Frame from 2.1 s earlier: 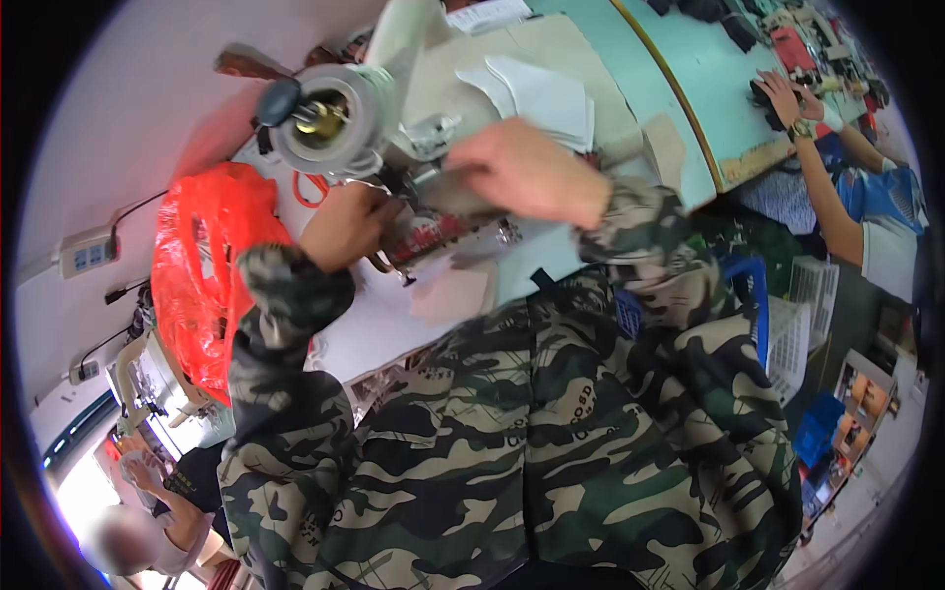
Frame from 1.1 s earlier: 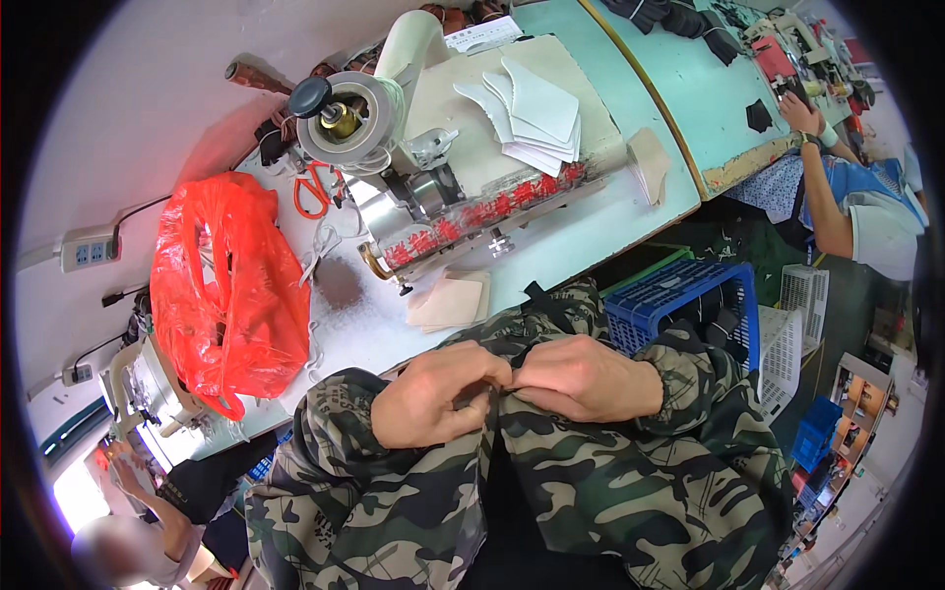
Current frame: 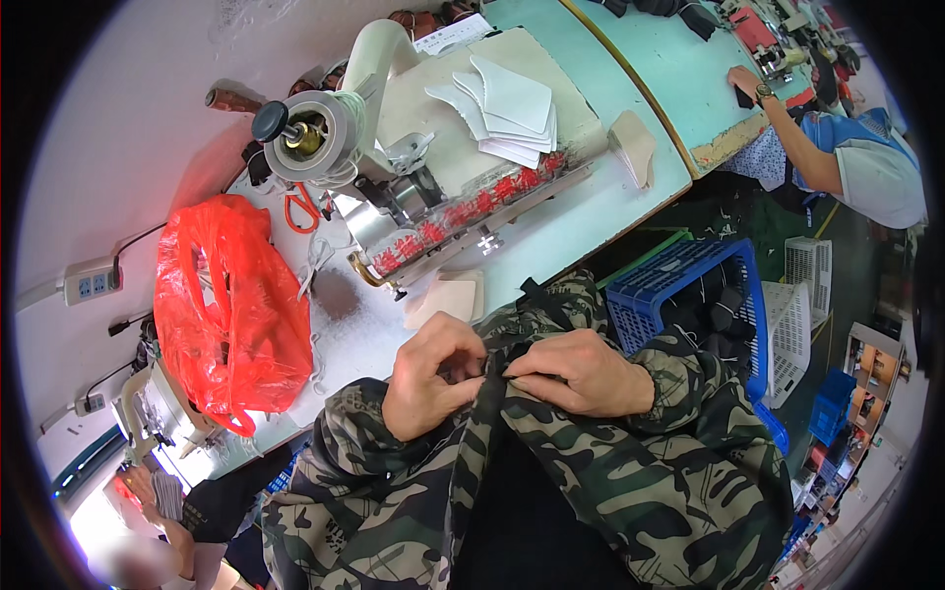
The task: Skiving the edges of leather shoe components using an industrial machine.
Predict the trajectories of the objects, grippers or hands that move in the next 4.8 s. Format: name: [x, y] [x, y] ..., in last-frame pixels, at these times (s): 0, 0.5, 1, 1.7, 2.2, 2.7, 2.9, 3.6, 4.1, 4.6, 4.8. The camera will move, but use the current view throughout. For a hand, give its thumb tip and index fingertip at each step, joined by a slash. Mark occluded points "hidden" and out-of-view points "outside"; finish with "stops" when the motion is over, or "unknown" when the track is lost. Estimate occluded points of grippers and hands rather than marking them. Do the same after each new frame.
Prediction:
beige and white leather piece: [444, 299] [444, 299] [444, 299] [444, 299] [458, 300] [449, 290] [384, 282] [496, 69] stops
beige and white leather piece: hidden hidden hidden hidden hidden hidden hidden [459, 298] [461, 306] [423, 230] [434, 180]
left hand: [496, 382]/[483, 365] [493, 395]/[495, 384] [499, 385]/[502, 374] [488, 397]/[479, 389] [440, 312]/[430, 304] [438, 303]/[428, 303] [385, 258]/[380, 272] [438, 303]/[428, 300] [436, 317]/[429, 316] [381, 217]/[380, 229] [420, 260]/[412, 259]
right hand: [521, 387]/[515, 374] [524, 389]/[518, 376] [517, 392]/[518, 378] [519, 368]/[514, 360] [491, 302]/[487, 275] [477, 304]/[478, 287] [441, 285]/[449, 277] [513, 155]/[512, 70] [464, 286]/[455, 249] [437, 207]/[435, 187] [470, 181]/[460, 166]

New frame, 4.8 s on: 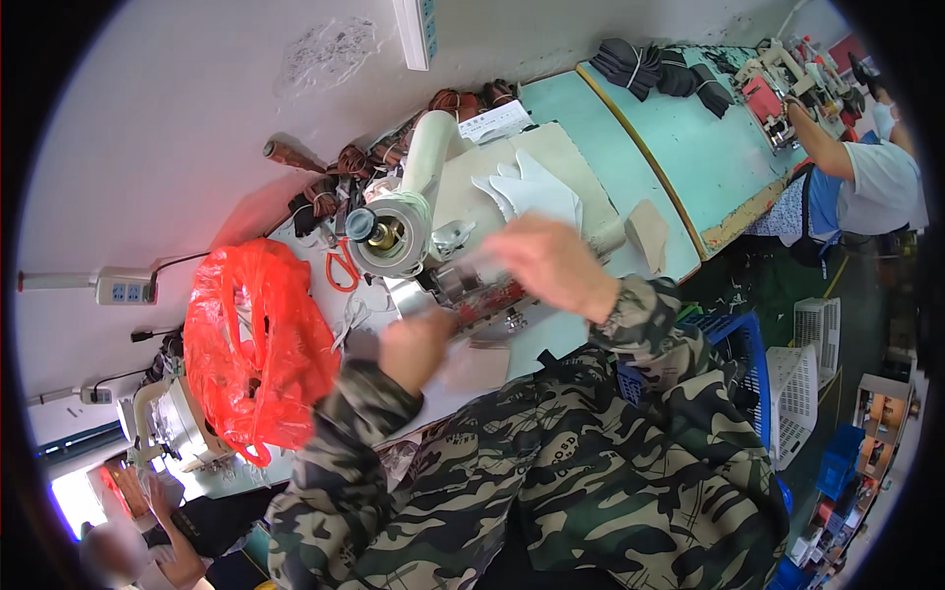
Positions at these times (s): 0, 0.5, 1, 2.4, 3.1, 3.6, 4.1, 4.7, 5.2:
beige and white leather piece: [475, 273] [547, 186] [547, 186] hidden hidden hidden hidden hidden hidden
beige and white leather piece: [477, 366] [494, 372] [494, 372] [527, 190] [540, 194] [540, 194] [540, 194] hidden hidden
beige and white leather piece: hidden hidden hidden [490, 356] [498, 374] [427, 326] [520, 264] [545, 193] [545, 193]
left hand: [450, 332]/[443, 331] [485, 372]/[482, 363] [484, 379]/[476, 369] [474, 359]/[468, 354] [482, 375]/[484, 368] [419, 294]/[418, 301] [489, 366]/[481, 350] [481, 377]/[475, 359] [479, 378]/[478, 363]
right hand: [504, 271]/[495, 257] [507, 373]/[505, 356] [343, 248]/[328, 204] [537, 238]/[533, 213] [509, 372]/[503, 361] [467, 303]/[472, 285] [522, 279]/[521, 259] [509, 381]/[498, 361] [509, 369]/[511, 362]

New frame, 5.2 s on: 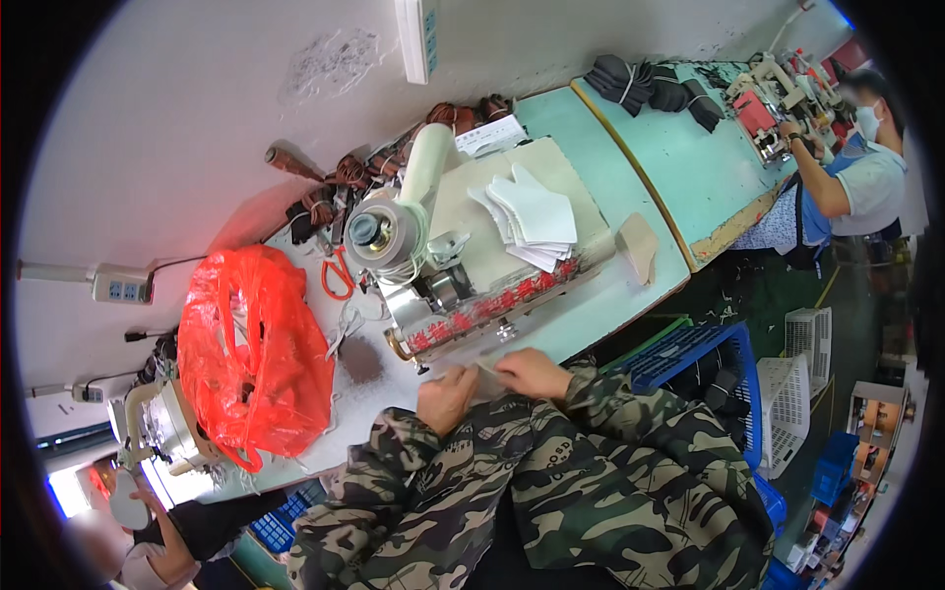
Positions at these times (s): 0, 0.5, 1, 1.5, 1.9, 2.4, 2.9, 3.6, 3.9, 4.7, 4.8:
beige and white leather piece: [487, 379] [455, 359] [416, 334] [527, 253] [545, 207] [545, 207] [545, 207] hidden hidden hidden hidden
beige and white leather piece: hidden hidden [489, 368] [489, 368] [493, 384] [466, 364] [430, 326] [538, 207] [538, 207] [538, 207] hidden
beige and white leather piece: hidden hidden hidden hidden hidden hidden [470, 379] [484, 383] [460, 357] [466, 285] [516, 199]
left hand: [472, 387]/[471, 372] [407, 322]/[413, 323] [396, 312]/[392, 326] [476, 362]/[474, 353] [478, 384]/[477, 371] [450, 362]/[447, 365] [407, 306]/[404, 319] [467, 379]/[465, 370] [438, 350]/[435, 357] [435, 329]/[426, 326] [468, 362]/[457, 356]
right hand: [501, 378]/[503, 372] [488, 356]/[487, 354] [464, 320]/[466, 305] [527, 261]/[528, 242] [505, 390]/[497, 370] [478, 365]/[477, 365] [466, 302]/[464, 278] [490, 368]/[485, 351] [477, 353]/[475, 343] [492, 281]/[483, 256] [529, 240]/[523, 218]

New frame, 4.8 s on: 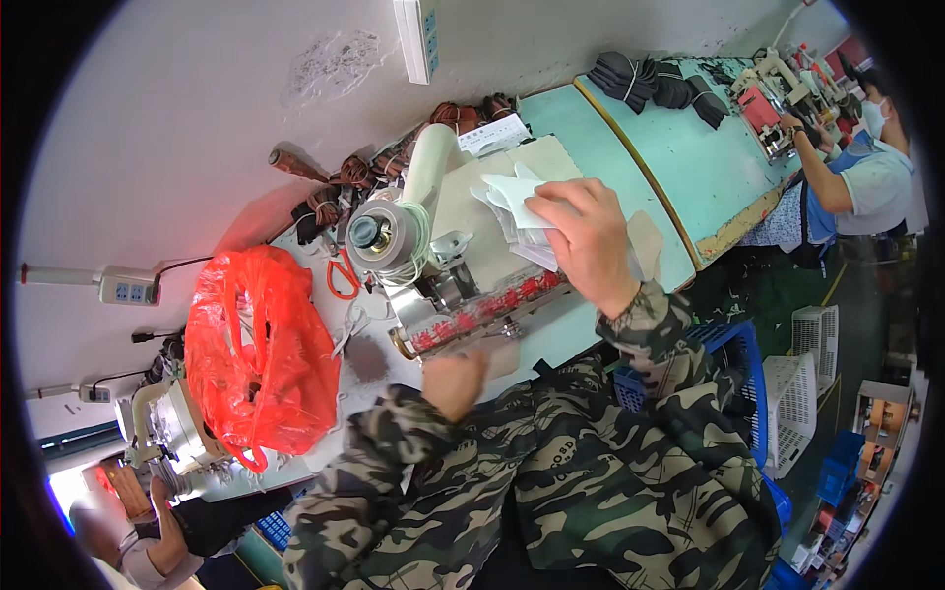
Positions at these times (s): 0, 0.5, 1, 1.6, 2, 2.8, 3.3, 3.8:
beige and white leather piece: [520, 198] [543, 206] [543, 206] hidden hidden hidden hidden hidden
beige and white leather piece: [499, 358] [481, 370] [455, 311] [543, 206] [543, 206] hidden hidden hidden
beige and white leather piece: hidden hidden [485, 368] [496, 381] [470, 364] [528, 197] [547, 209] [547, 209]
beige and white leather piece: hidden hidden hidden hidden hidden [488, 359] [491, 382] [423, 331]
left hand: [473, 360]/[462, 355] [467, 381]/[458, 374] [420, 300]/[419, 307] [485, 392]/[474, 382] [452, 358]/[448, 361] [473, 358]/[467, 353] [481, 392]/[473, 386] [405, 313]/[403, 327]
right hand: [533, 239]/[526, 217] [490, 376]/[491, 362] [470, 297]/[466, 272] [498, 366]/[494, 345] [482, 365]/[491, 358] [539, 241]/[539, 215] [497, 384]/[498, 367] [471, 326]/[478, 318]

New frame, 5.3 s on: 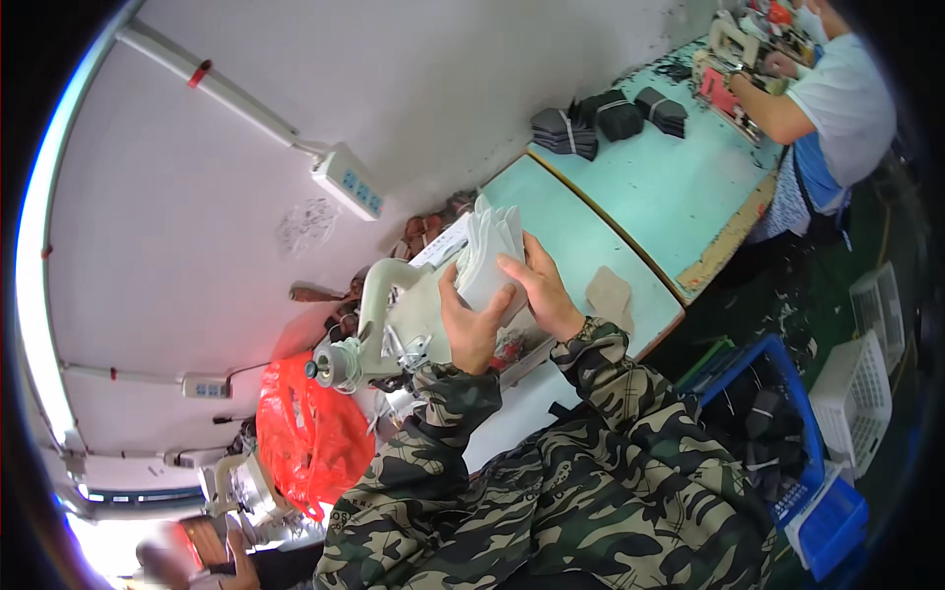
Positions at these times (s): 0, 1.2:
stack of white leather pieces: [490, 260] [515, 321]
left hand: [508, 286]/[457, 263] [506, 330]/[484, 300]
right hand: [502, 260]/[503, 227] [581, 283]/[596, 258]

